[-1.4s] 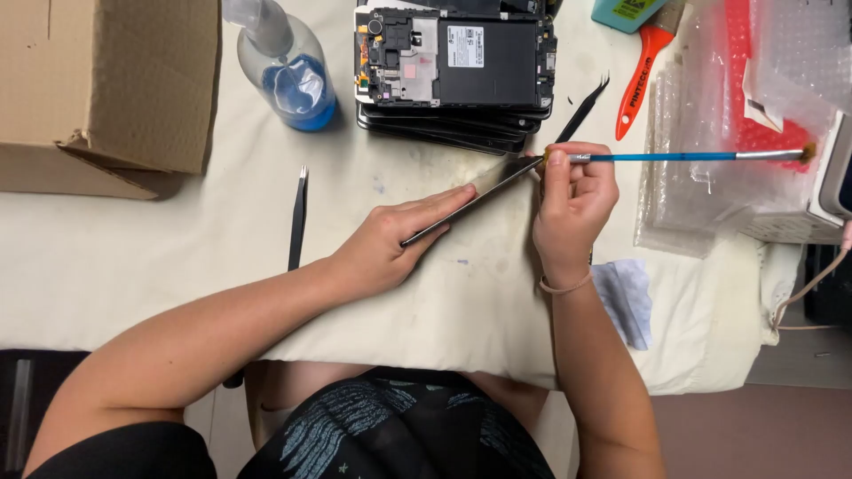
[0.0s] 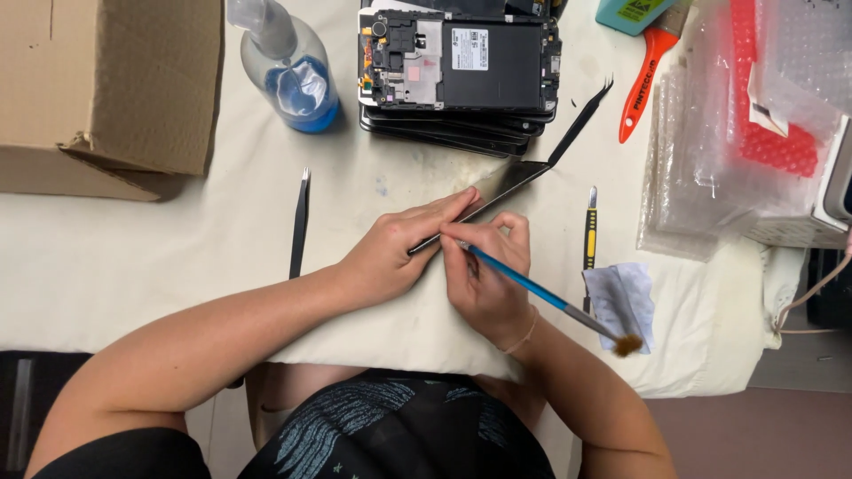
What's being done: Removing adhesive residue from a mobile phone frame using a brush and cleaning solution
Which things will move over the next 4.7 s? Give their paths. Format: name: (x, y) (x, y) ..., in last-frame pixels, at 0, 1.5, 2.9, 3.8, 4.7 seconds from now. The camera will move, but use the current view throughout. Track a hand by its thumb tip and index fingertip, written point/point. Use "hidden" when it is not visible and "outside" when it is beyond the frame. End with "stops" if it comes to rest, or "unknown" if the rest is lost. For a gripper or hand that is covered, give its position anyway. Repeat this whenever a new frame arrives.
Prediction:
thin blue double-ended brush: (539, 291) (669, 200) (535, 299) (538, 303) (577, 273)
right hand: (446, 234)/(443, 225) (564, 170)/(553, 177) (440, 243)/(440, 242) (439, 247)/(438, 242) (476, 219)/(467, 219)

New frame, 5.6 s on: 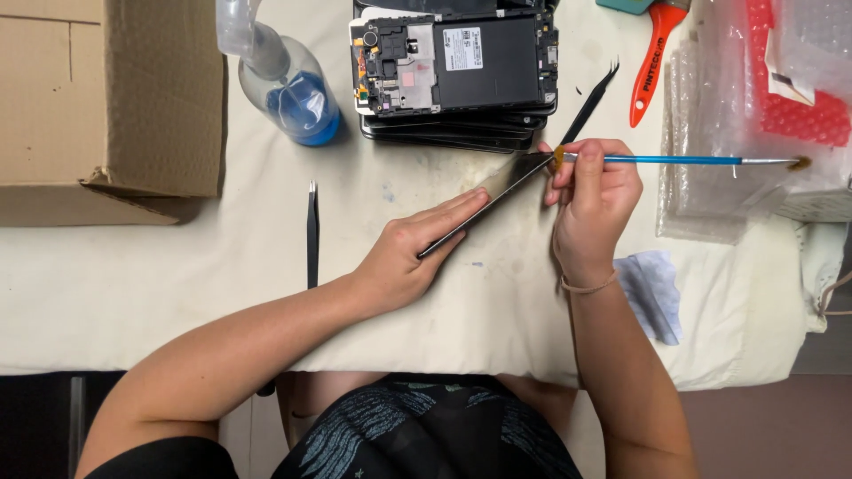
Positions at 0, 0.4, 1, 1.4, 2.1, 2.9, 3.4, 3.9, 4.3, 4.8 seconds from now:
thin blue double-ended brush: (680, 160) (668, 158) (673, 163) (693, 177) (634, 226) (609, 232) (530, 310) (677, 192) (680, 183) (662, 209)
thin black phone frame: (487, 205) (488, 205) (487, 204) (484, 207) (486, 205) (475, 193) (481, 197) (486, 205) stops
right hand: (594, 140)/(570, 149) (595, 138)/(570, 146) (595, 140)/(569, 146) (578, 145)/(560, 157) (536, 173)/(520, 178) (541, 166)/(531, 154) (444, 242)/(439, 230) (569, 156)/(554, 164) stops

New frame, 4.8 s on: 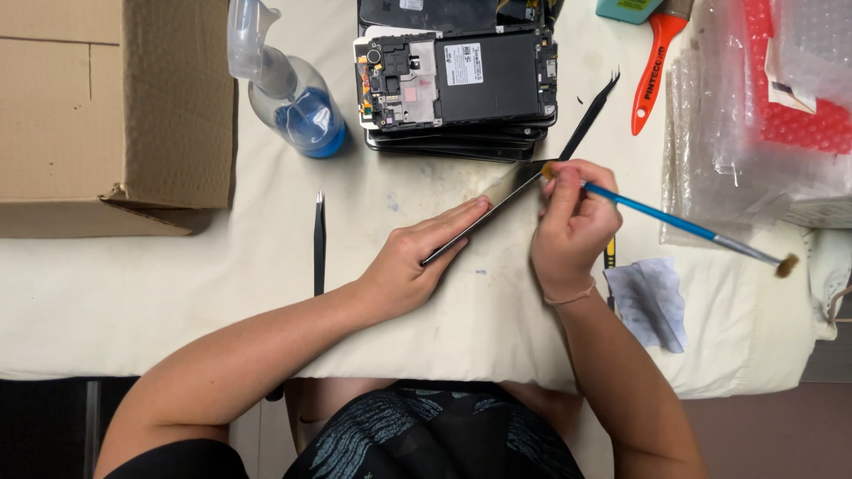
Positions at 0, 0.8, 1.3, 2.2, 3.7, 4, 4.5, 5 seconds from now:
thin blue double-ended brush: (666, 218) (635, 223) (560, 281) (533, 302) (541, 277) (540, 281) (543, 298) (518, 302)
left hand: (464, 239)/(487, 206) (465, 239)/(488, 206) (464, 240)/(488, 205) (459, 244)/(478, 198) (452, 250)/(487, 205) (451, 251)/(487, 206) (467, 249)/(488, 206) (464, 246)/(490, 209)
right hand: (572, 166)/(557, 168) (529, 191)/(519, 197) (465, 238)/(460, 240) (445, 261)/(436, 252) (466, 247)/(458, 241) (467, 250)/(455, 245) (454, 252)/(447, 248) (445, 262)/(437, 255)

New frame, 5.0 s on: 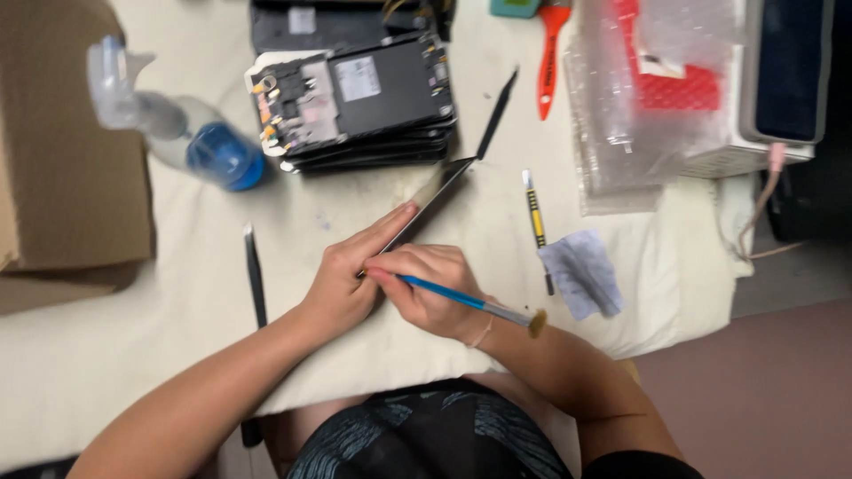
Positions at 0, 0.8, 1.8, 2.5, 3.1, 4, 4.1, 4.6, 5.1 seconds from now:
thin blue double-ended brush: (450, 294) (449, 289) (503, 244) (555, 184) (579, 159) (554, 139) (559, 138) (565, 146) (561, 174)
left hand: (393, 250)/(412, 211) (390, 244)/(404, 196) stops
right hand: (374, 269)/(366, 263) (374, 263)/(366, 260) (408, 219)/(401, 218) (461, 168)/(448, 171) (491, 144)/(476, 150) (489, 138)/(473, 150) (496, 136)/(480, 149) (495, 141)/(479, 152) (465, 162)/(455, 174)

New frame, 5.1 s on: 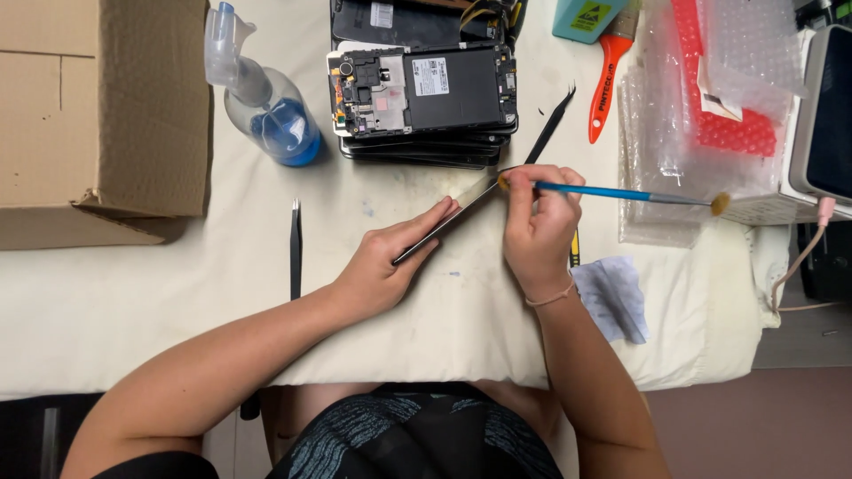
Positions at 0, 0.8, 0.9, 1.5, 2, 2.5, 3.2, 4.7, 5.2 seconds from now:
thin blue double-ended brush: (612, 193) (556, 231) (558, 223) (582, 210) (514, 258) (500, 268) (473, 277) (469, 277) (463, 285)
left hand: (436, 240)/(452, 197) (435, 239)/(453, 194) (436, 237)/(452, 192) (440, 233)/(454, 189) (437, 235)/(454, 192) (435, 240)/(451, 192) (420, 246)/(430, 170) (420, 239)/(428, 167) (434, 243)/(432, 168)
right hand: (518, 169)/(505, 179) (484, 196)/(479, 199) (485, 192)/(480, 197) (495, 182)/(489, 185) (443, 227)/(439, 223) (431, 236)/(428, 232) (405, 251)/(402, 243) (415, 242)/(412, 238) (403, 248)/(403, 248)

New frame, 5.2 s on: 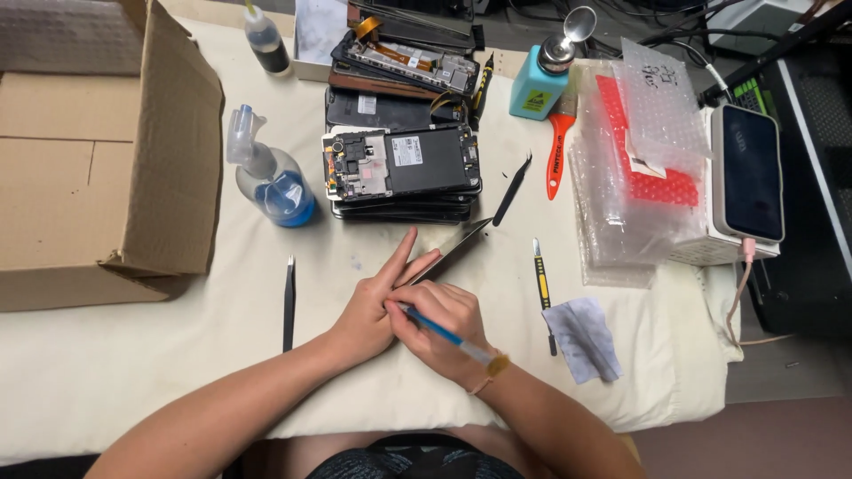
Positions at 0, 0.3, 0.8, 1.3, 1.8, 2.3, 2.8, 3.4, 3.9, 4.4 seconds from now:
thin blue double-ended brush: (443, 333) (449, 331) (463, 311) (451, 338) (444, 353) (477, 321) (477, 327) (511, 271) (511, 281) (519, 276)
right hand: (389, 301)/(389, 301) (392, 296)/(394, 296) (407, 281)/(407, 277) (398, 293)/(398, 291) (396, 297)/(396, 295) (426, 267)/(425, 273) (426, 274)/(424, 276) (429, 270)/(423, 267) (444, 258)/(440, 258) (446, 251)/(448, 250)

